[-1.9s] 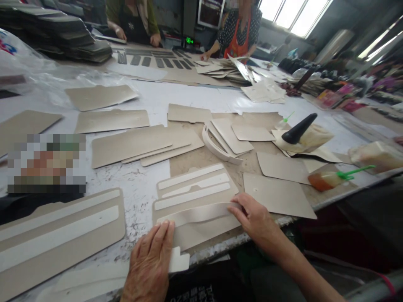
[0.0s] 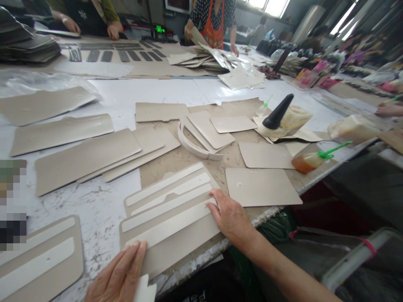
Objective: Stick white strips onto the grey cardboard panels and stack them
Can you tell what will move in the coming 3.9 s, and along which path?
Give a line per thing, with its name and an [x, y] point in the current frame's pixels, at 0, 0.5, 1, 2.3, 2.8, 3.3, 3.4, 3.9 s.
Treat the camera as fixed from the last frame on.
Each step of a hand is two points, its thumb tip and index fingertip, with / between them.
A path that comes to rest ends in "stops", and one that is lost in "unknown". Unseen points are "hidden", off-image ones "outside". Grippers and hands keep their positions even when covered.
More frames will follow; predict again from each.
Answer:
grey cardboard panel: [173, 232] [173, 232] [173, 232] [173, 232] [173, 232] [177, 246] [180, 248] [173, 249]
wide white strip: [171, 224] [172, 225] [169, 228] [208, 203] [193, 222] [173, 246] [174, 250] [169, 258]
wide white strip: hidden hidden [144, 299] hidden hidden [96, 271] [92, 279] [57, 297]
right hand: [210, 203]/[208, 197] [211, 203]/[208, 197] [211, 200]/[210, 191] [145, 208]/[139, 195] unknown

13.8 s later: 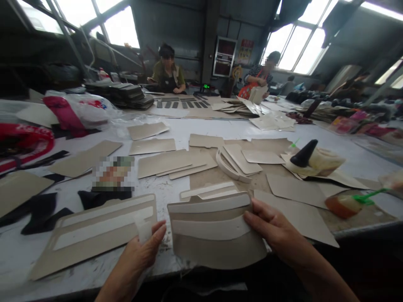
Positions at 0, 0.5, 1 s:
grey cardboard panel: [215, 232] [210, 226] [203, 231]
wide white strip: [211, 228] [208, 217] [201, 220]
wide white strip: [144, 228] [120, 251] [106, 250]
left hand: [167, 223]/[167, 224] [147, 236]/[161, 227] [137, 240]/[146, 208]
right hand: [247, 215]/[232, 204] [256, 195]/[244, 181] [252, 197]/[241, 183]

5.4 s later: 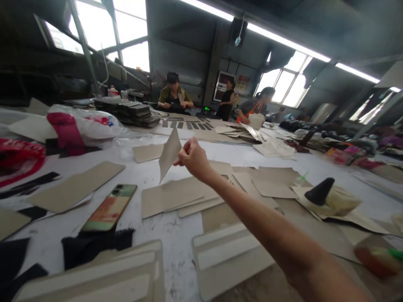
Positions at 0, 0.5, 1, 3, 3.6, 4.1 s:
grey cardboard panel: [169, 154] [219, 246] [233, 286] stops
narrow white strip: hidden hidden hidden [246, 283] [221, 256] [224, 252]
right hand: [179, 155]/[183, 152] [283, 258]/[288, 260] [302, 300]/[301, 297] [237, 276]/[248, 293] [203, 260]/[208, 265] [201, 257]/[205, 263]

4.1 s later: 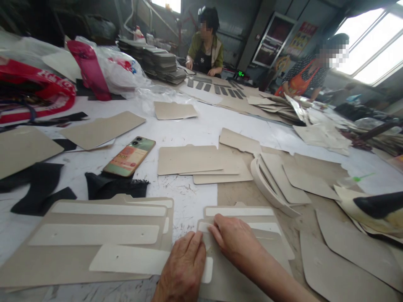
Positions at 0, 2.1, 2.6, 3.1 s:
wide white strip: [146, 261] hidden hidden [203, 265]
right hand: [213, 225]/[216, 231] [280, 235]/[283, 238] [278, 235]/[282, 234] [298, 263]/[280, 238]

